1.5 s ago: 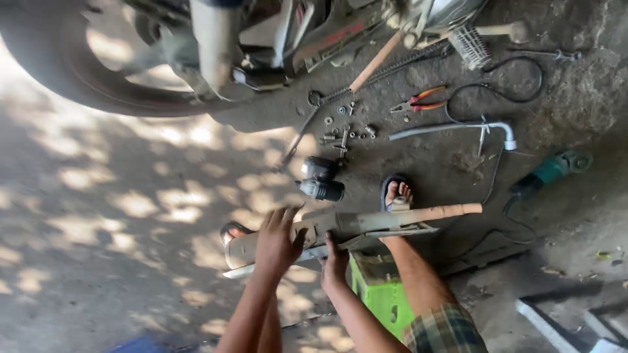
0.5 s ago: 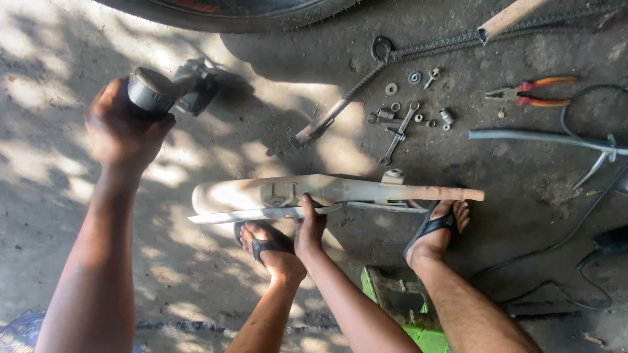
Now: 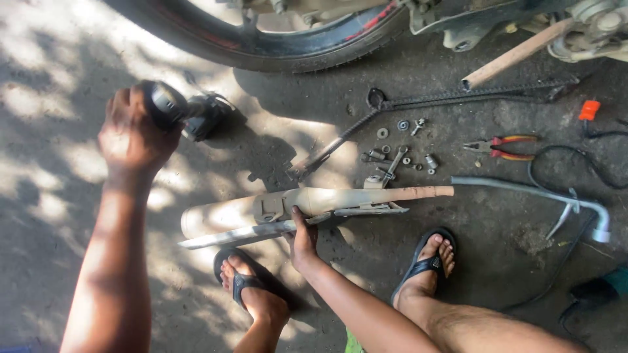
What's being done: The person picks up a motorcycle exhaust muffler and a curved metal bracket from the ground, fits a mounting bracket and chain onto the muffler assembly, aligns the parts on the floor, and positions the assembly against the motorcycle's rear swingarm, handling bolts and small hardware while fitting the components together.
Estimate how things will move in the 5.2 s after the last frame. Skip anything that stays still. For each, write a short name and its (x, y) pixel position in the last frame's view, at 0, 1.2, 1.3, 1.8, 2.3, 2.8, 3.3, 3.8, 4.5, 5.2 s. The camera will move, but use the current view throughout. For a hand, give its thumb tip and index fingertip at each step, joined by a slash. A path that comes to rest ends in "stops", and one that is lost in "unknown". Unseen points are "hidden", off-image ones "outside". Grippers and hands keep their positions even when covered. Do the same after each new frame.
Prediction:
dusty exhaust muffler with heat shield: (299, 211) (294, 210) (293, 206) (293, 210) (316, 201) stops
cordless impact wrench: (182, 110) (179, 95) stops
curved silver exhaust header pipe: (545, 192) (545, 192) (545, 192) (545, 192) (554, 188) (561, 242) outside (560, 211) (494, 197) (466, 181)
dark rebar bracket with flange: (432, 100) (432, 100) (432, 100) (432, 100) (456, 77) (456, 79) (551, 151) (489, 208) (454, 209) (409, 200)
left hand: (180, 119)/(151, 92) (303, 214)/(298, 171) (302, 216)/(297, 169) (302, 216)/(300, 165) (355, 115)/(352, 99) (363, 103)/(354, 111) (420, 169)/(398, 159) (327, 198)/(335, 188) (306, 207)/(319, 194) (306, 223)/(318, 207)
right hand: (296, 210)/(297, 206) (273, 215)/(278, 217) (268, 243)/(283, 238) (500, 163)/(498, 163) (546, 178)/(537, 189) (594, 233)/(590, 233) outside (564, 175)/(558, 186) (517, 156)/(512, 170) (497, 145)/(472, 155)

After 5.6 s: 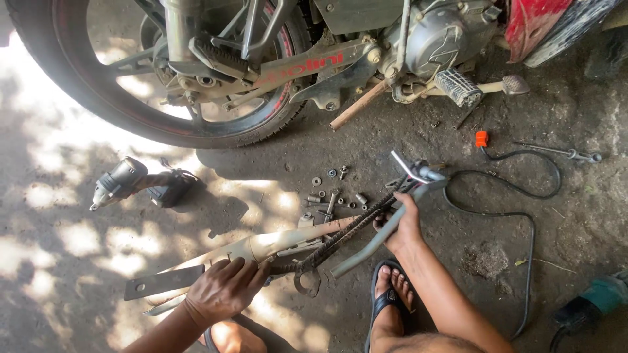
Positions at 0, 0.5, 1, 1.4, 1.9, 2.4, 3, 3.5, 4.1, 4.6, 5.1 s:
curved silver exhaust header pipe: (392, 222) (456, 208) (457, 207) (466, 214) (449, 203) (418, 195) (360, 143) (251, 203) outside hidden outside
dark rebar bracket with flange: (337, 241) (376, 238) (382, 237) (398, 239) (396, 234) (385, 231) (334, 217) (290, 347) outside outside outside
left hand: (259, 279)/(264, 258) (284, 308)/(290, 298) (393, 138)/(404, 104) (454, 150)/(496, 126) (471, 123)/(490, 96) (403, 149)/(427, 95) (329, 62)/outside (169, 117)/(131, 41) (167, 221)/(124, 127) (141, 254)/(58, 154) (165, 244)/(113, 144)
right hand: (396, 193)/(388, 203) (417, 227)/(400, 199) (407, 236)/(395, 193) (414, 243)/(401, 202) (391, 249)/(390, 198) (374, 241)/(373, 223) (331, 218)/(341, 182) (261, 264)/(284, 192) (254, 223)/(285, 115) (236, 292)/(241, 196) (242, 275)/(241, 194)

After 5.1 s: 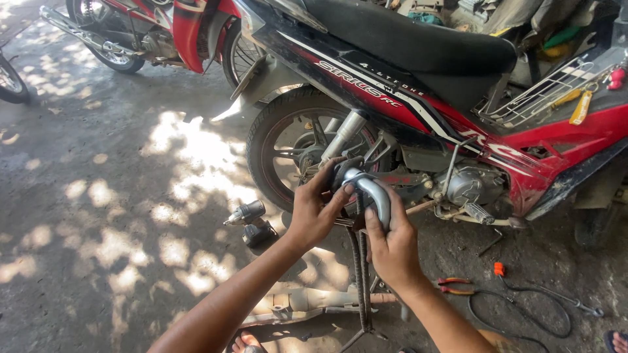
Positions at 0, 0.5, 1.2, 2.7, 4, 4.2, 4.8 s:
curved silver exhaust header pipe: (383, 211) (383, 214) (393, 222) (431, 237) (423, 242) (416, 245) (395, 250)
dark rebar bracket with flange: (361, 270) (362, 269) (361, 267) (366, 266) (363, 261) (368, 257) (363, 273)
left hand: (352, 189)/(346, 157) (351, 198)/(344, 160) (359, 205)/(352, 163) (379, 234)/(353, 173) (365, 222)/(360, 175) (358, 221)/(367, 177) (367, 206)/(378, 185)
right hand: (369, 211)/(379, 183) (367, 212)/(380, 181) (376, 204)/(381, 179) (415, 214)/(408, 188) (394, 211)/(395, 186) (386, 210)/(401, 183) (384, 223)/(417, 185)

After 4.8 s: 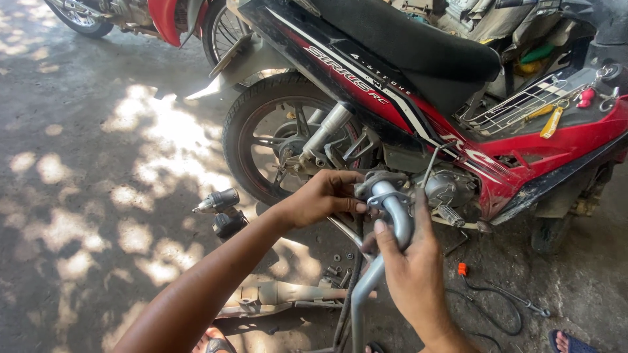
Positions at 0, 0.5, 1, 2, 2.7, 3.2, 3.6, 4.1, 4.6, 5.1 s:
curved silver exhaust header pipe: (388, 253) (403, 259) (462, 254) (418, 255) (416, 257) (435, 247) (428, 243) (418, 219) (442, 245) (412, 253)
dark rebar bracket with flange: (353, 275) (351, 269) (336, 259) (334, 261) (328, 254) (314, 248) (312, 253) (296, 277) (314, 255) (340, 252)
left hand: (362, 207)/(374, 187) (350, 201)/(365, 184) (333, 192)/(345, 173) (333, 193)/(339, 176) (353, 223)/(365, 180) (355, 195)/(357, 174) (357, 195)/(360, 173) (367, 208)/(364, 173) (348, 184)/(359, 173) (343, 173)/(362, 181)
right hand: (380, 226)/(413, 190) (388, 240)/(406, 214) (447, 217)/(452, 197) (393, 234)/(384, 206) (394, 235)/(376, 211) (423, 226)/(403, 200) (410, 213)/(406, 194) (406, 209)/(426, 187) (435, 205)/(427, 184) (395, 207)/(388, 188)

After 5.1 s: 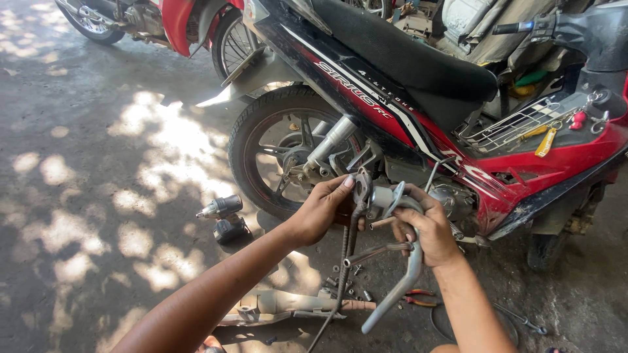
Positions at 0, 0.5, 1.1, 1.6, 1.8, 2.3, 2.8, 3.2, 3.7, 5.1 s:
curved silver exhaust header pipe: (415, 257) (408, 260) (380, 251) (373, 251) (367, 257) (347, 288) (347, 286) (365, 253) (352, 232) (372, 207)
dark rebar bracket with flange: (346, 255) (354, 262) (351, 269) (350, 263) (356, 304) (363, 322) (371, 330) (382, 305) (374, 274) (379, 254)
left hand: (350, 179)/(367, 187) (351, 180)/(373, 178) (350, 177)/(364, 191) (347, 184)/(360, 187) (339, 179)/(349, 175) (325, 207)/(350, 199) (320, 199)/(326, 172) (361, 268)/(347, 268) (364, 238)/(349, 247) (360, 255)/(359, 236)
right hand: (399, 212)/(392, 194) (392, 204)/(379, 205) (380, 190)/(366, 189) (375, 185)/(355, 199) (372, 191)/(363, 209) (361, 225)/(355, 220) (372, 229)/(371, 222) (400, 205)/(393, 203) (400, 190)/(395, 197) (425, 162)/(419, 166)

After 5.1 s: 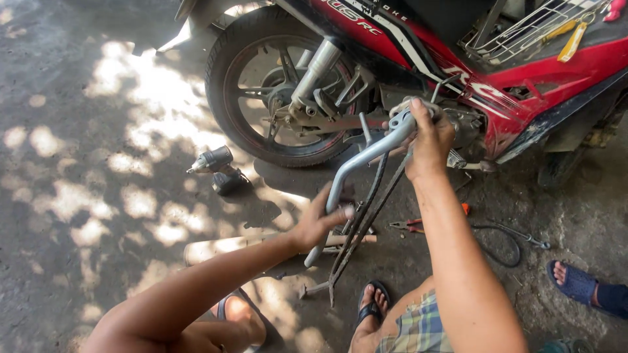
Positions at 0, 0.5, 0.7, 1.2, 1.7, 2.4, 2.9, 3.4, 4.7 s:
curved silver exhaust header pipe: (358, 160) (368, 171) (381, 167) (388, 160) (385, 172) (378, 179) (416, 210) (417, 247) (390, 193)
dark rebar bracket with flange: (367, 211) (373, 211) (380, 210) (386, 202) (383, 202) (380, 201) (377, 215) (343, 253) (359, 208)
left hand: (348, 212)/(349, 191) (358, 252)/(357, 236) (349, 284)/(351, 242) (349, 274)/(346, 270) (342, 263)/(340, 258) (341, 271)/(336, 259) (340, 168)/(345, 154) (406, 217)/(431, 190) (384, 175)/(372, 119)
right hand: (415, 102)/(409, 108) (415, 106)/(406, 114) (437, 104)/(425, 112) (447, 106)/(435, 115) (456, 116)/(433, 117) (449, 130)/(436, 125) (454, 138)/(424, 134) (469, 157)/(430, 152) (413, 119)/(383, 123)

